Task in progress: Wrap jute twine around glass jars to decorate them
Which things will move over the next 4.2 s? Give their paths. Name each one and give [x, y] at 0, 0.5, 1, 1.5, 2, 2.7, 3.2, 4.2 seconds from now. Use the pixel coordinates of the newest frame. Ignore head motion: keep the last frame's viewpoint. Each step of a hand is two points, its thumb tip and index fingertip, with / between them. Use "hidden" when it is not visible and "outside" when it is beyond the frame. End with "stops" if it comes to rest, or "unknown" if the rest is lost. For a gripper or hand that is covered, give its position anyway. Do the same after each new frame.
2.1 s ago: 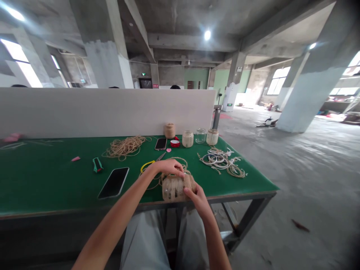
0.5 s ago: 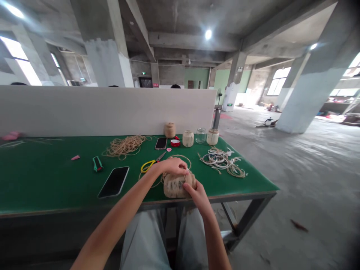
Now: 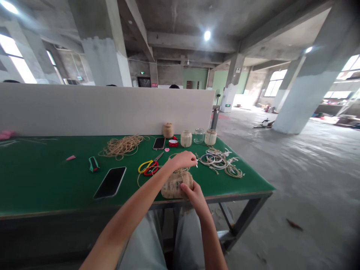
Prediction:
left hand: [198, 162]/[194, 166] [191, 160]/[198, 163] [178, 173]/[178, 174] [184, 172]/[181, 173] [184, 173]/[182, 175] [185, 176]/[181, 173] [186, 179]/[179, 175] [182, 178]/[181, 177]
right hand: [182, 184]/[181, 182] [182, 184]/[181, 181] [182, 186]/[181, 181] [183, 187]/[181, 181] [187, 178]/[184, 186] [185, 181]/[186, 188] [183, 182]/[181, 180] [183, 181]/[181, 181]

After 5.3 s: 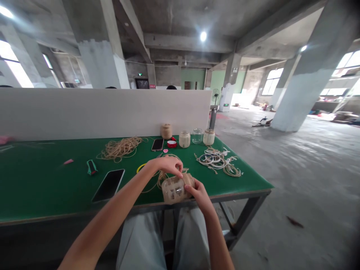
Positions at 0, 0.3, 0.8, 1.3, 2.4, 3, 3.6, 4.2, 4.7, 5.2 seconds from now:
glass jar partly wrapped in twine: [177, 189] [178, 189] [177, 190] [177, 179] [192, 171] [196, 171] [195, 172] [187, 175] [189, 175] [190, 176]
loose length of jute twine: [163, 175] [162, 178] [160, 180] [157, 185] [149, 174] [139, 156] [139, 165] stops
left hand: [183, 177]/[179, 174] [181, 176]/[179, 175] [181, 176]/[175, 174] [177, 172]/[175, 158] [148, 159]/[150, 152] [140, 151]/[138, 145] [187, 175]/[188, 168] [181, 171]/[184, 158] [188, 171]/[190, 160] [187, 170]/[190, 159]
right hand: [186, 185]/[183, 180] [186, 186]/[183, 178] [183, 178]/[184, 181] [184, 174]/[186, 170] [191, 171]/[195, 167] [196, 169]/[200, 166] [195, 171]/[197, 167] [191, 174]/[188, 168] [192, 172]/[195, 167] [197, 173]/[195, 168]

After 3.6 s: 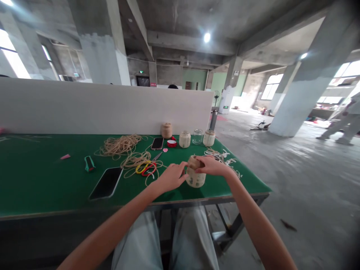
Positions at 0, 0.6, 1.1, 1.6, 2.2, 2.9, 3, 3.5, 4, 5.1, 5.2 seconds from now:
glass jar partly wrapped in twine: [196, 173] [187, 175] [189, 176] [191, 177] [192, 177] [196, 178] [196, 179] [197, 179] [192, 178] stops
loose length of jute twine: [139, 164] [140, 164] [139, 163] [141, 163] [143, 164] [148, 168] [148, 169] [150, 170] [150, 171] [166, 189] [166, 189]
left hand: [187, 175]/[189, 168] [181, 171]/[185, 158] [189, 171]/[191, 161] [187, 170]/[190, 160] [190, 172]/[193, 159] [192, 174]/[194, 163] [193, 174]/[195, 163] [190, 173]/[192, 163] [189, 173]/[190, 165] [190, 174]/[192, 162] [188, 173]/[190, 160]
right hand: [196, 172]/[198, 168] [191, 174]/[189, 168] [192, 173]/[195, 167] [197, 174]/[196, 169] [196, 174]/[195, 168] [195, 175]/[198, 169] [196, 175]/[198, 170] [200, 175]/[199, 169] [195, 177]/[196, 169] [195, 176]/[199, 171] [196, 176]/[199, 171]

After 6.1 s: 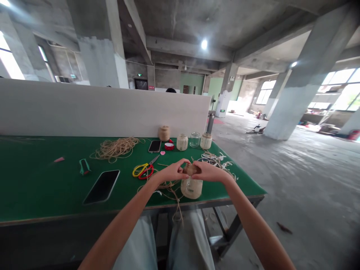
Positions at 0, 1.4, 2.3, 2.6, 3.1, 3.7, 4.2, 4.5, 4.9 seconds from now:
glass jar partly wrapped in twine: [192, 183] [192, 161] [196, 150] [202, 143] [203, 138] [204, 134] [217, 137] [220, 137] [208, 136]
loose length of jute twine: [169, 191] [165, 180] [164, 169] [174, 173] [190, 161] [180, 158] [167, 159] [158, 160] [148, 161]
left hand: [189, 177]/[191, 165] [166, 170]/[167, 161] [146, 157]/[148, 158] [121, 149]/[125, 149] [131, 140]/[130, 141] [156, 154]/[155, 157] unknown
right hand: [192, 177]/[197, 173] [194, 158]/[198, 156] [198, 146]/[202, 144] [204, 140]/[207, 138] [205, 135]/[209, 133] [205, 133]/[210, 130] [217, 136]/[223, 132] [220, 136]/[226, 133] [210, 136]/[215, 132]

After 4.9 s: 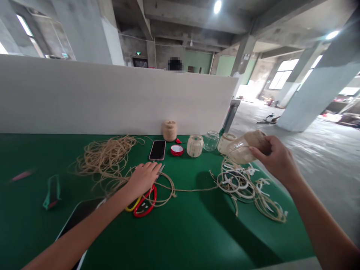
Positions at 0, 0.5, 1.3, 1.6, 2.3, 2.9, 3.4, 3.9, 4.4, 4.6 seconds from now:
glass jar partly wrapped in twine: [247, 149] [282, 156] [248, 154] [194, 171] [182, 185] [180, 190] [178, 196] [178, 197] [177, 191] [180, 181]
loose length of jute twine: [147, 187] [124, 167] [111, 174] stops
small pink heart-shaped piece: hidden [139, 168] [133, 164] [131, 162] stops
left hand: [158, 175]/[163, 168] [113, 150]/[112, 153] [152, 159]/[156, 156] [184, 188]/[182, 184] [170, 177]/[168, 180] [167, 176]/[169, 175] [170, 182]/[172, 171] [170, 186]/[170, 179] [171, 183]/[168, 176] [171, 183]/[174, 176]
right hand: [251, 149]/[261, 143] [282, 157]/[296, 151] [252, 156]/[260, 150] [198, 168]/[202, 163] [185, 177]/[190, 175] [185, 175]/[185, 178] [186, 187]/[185, 182] [184, 178]/[181, 173] [182, 205]/[177, 184] [191, 189]/[183, 174]

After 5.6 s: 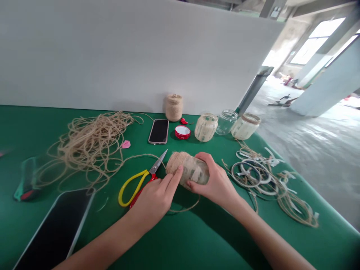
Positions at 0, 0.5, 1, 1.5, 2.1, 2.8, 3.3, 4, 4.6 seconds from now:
glass jar partly wrapped in twine: [188, 170] [190, 169] [194, 166] [196, 166] [187, 164] [185, 167] [187, 168] [188, 169] [191, 167]
left hand: [167, 186]/[183, 169] [169, 185]/[183, 167] [176, 176]/[189, 157] [179, 171]/[192, 151] [175, 171]/[186, 153] [170, 179]/[183, 163] [170, 178]/[184, 161] [168, 177]/[183, 159] [169, 178]/[184, 163]
right hand: [193, 182]/[197, 158] [191, 177]/[197, 157] [200, 195]/[195, 186] [185, 238]/[171, 229] [193, 179]/[195, 152] [189, 183]/[193, 155] [190, 182]/[194, 156] [192, 185]/[195, 160] [193, 181]/[199, 159]

